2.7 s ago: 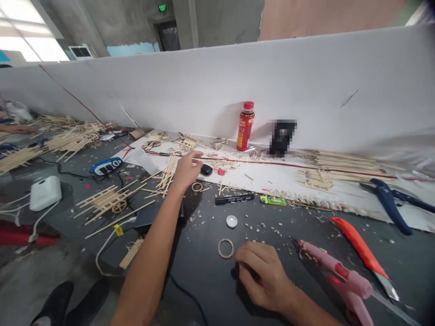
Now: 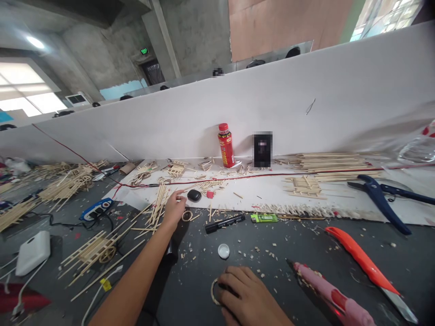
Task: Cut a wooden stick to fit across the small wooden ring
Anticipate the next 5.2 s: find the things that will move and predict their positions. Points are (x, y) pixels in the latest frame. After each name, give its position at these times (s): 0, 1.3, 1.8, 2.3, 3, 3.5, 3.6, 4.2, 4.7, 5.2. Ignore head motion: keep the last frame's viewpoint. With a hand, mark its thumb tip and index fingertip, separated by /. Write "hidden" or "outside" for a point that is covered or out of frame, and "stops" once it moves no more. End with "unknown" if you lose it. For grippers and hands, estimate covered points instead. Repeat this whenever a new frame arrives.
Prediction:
small wooden ring: (217, 292) (229, 316) (220, 312) (222, 307) stops
short wooden stick piece: hidden hidden hidden hidden hidden (216, 207) (217, 233) (207, 233) hidden hidden
left hand: (189, 194)/(185, 192) (142, 194)/(147, 192) (173, 219)/(172, 214) unknown
right hand: (222, 303)/(218, 300) (228, 296)/(227, 308) (223, 309)/(225, 316) (223, 314)/(230, 324) (233, 312)/(226, 322) (234, 316)/outside (233, 316)/outside (233, 316)/outside (233, 319)/outside (225, 321)/outside

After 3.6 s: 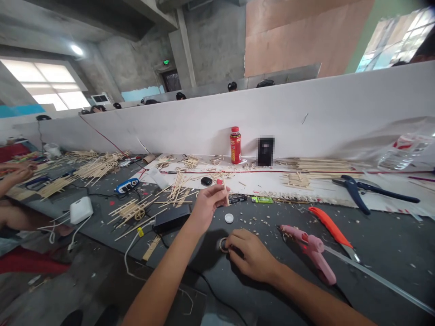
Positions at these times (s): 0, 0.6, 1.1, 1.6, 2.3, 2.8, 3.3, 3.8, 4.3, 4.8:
long wooden stick: hidden hidden hidden hidden hidden hidden hidden hidden (199, 195) (207, 243)
short wooden stick piece: (226, 193) (217, 200) hidden hidden hidden hidden hidden hidden hidden hidden
left hand: (229, 187)/(230, 186) (220, 191)/(220, 190) (225, 192)/(222, 187) (207, 184)/(205, 179) (193, 194)/(192, 190) (196, 187)/(195, 181) (193, 194)/(192, 190) (193, 193)/(193, 188) (197, 175)/(198, 168) (211, 212)/(202, 197)
right hand: (233, 248)/(227, 252) (233, 249)/(227, 253) (233, 251)/(227, 253) (227, 247)/(237, 260) (228, 249)/(242, 263) (226, 251)/(239, 266) (224, 251)/(236, 265) (223, 252)/(236, 265) (224, 252)/(238, 266) (231, 249)/(239, 263)

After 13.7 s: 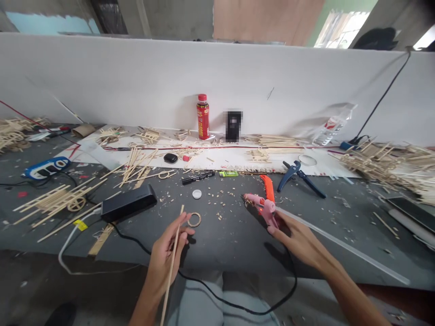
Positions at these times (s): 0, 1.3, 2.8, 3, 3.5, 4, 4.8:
long wooden stick: (172, 264) (199, 249) (194, 290) (193, 292) (157, 261) (141, 283) (156, 230)
small wooden ring: (194, 219) (194, 219) (194, 219) (194, 219) (193, 221) (200, 227) (205, 233)
left hand: (187, 231)/(186, 214) (190, 218)/(188, 205) (114, 295)/(146, 266) (170, 274)/(177, 246) (158, 259)/(170, 253) (156, 268)/(168, 266) (175, 227)/(174, 221)

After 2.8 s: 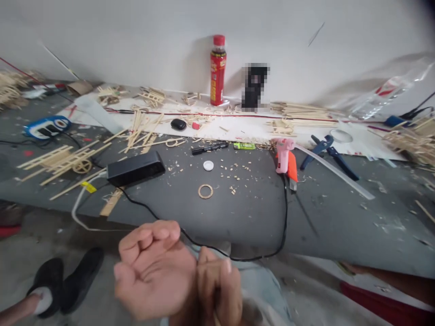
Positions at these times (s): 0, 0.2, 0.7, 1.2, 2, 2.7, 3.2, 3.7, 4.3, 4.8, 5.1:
long wooden stick: (207, 264) (210, 272) (165, 230) (148, 249) (162, 199) (172, 187) (172, 187) (184, 182) (189, 210) (193, 209) (195, 209)
small wooden ring: (205, 191) (205, 191) (202, 193) (208, 200) (213, 206) (213, 206) (213, 206) (213, 206) (213, 206) (216, 205) (216, 204)
black marker pen: (210, 148) (210, 148) (210, 148) (210, 148) (203, 152) (258, 232) (278, 223) (245, 188) (234, 192) (229, 197) (229, 197)
black marker cap: (197, 151) (197, 151) (197, 151) (197, 151) (192, 156) hidden hidden hidden (180, 176) stops
left hand: (116, 264)/(151, 236) (180, 247)/(187, 218) (165, 229)/(178, 223) (163, 236)/(176, 234) (183, 198)/(182, 191) (226, 228)/(226, 219) (213, 210)/(203, 191) (188, 180)/(188, 183) (184, 216)/(191, 210) (188, 213)/(195, 210) (188, 213)/(195, 211)
right hand: (232, 260)/(212, 309) (234, 214)/(219, 267) (202, 202)/(198, 196) (202, 203)/(209, 198) (209, 154)/(209, 148) (247, 228)/(243, 222) (250, 208)/(242, 211) (234, 189)/(228, 182) (226, 201)/(220, 188) (225, 206)/(217, 196) (225, 205)/(217, 196)

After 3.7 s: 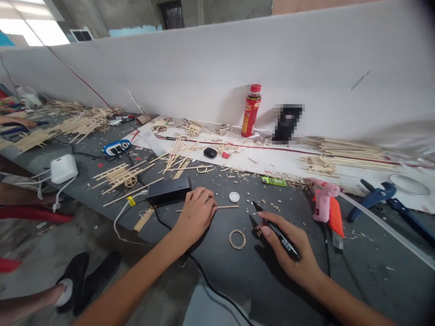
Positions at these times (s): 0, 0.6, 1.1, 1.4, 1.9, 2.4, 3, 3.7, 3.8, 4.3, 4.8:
long wooden stick: (212, 208) (213, 239) (217, 240) (218, 240) (219, 242) (220, 240) (221, 240) (221, 240) (220, 241) (202, 240) (217, 264)
black marker pen: (279, 234) (264, 233) (257, 235) (256, 236) (258, 237) (257, 251) (260, 260) (265, 254) (270, 253) (272, 216) (272, 216)
left hand: (216, 206)/(215, 209) (208, 245)/(215, 241) (212, 243)/(219, 241) (211, 243)/(219, 242) (211, 247)/(220, 246) (214, 248)/(223, 244) (216, 245)/(225, 244) (213, 245)/(222, 244) (214, 246)/(221, 243) (202, 242)/(208, 238) (215, 268)/(220, 263)
right hand: (264, 230)/(258, 219) (253, 240)/(249, 224) (252, 245)/(244, 232) (252, 244)/(244, 232) (251, 243)/(243, 232) (254, 257)/(249, 247) (258, 261)/(254, 254) (260, 257)/(255, 245) (262, 249)/(257, 240) (309, 236)/(303, 233) (345, 211)/(353, 209)

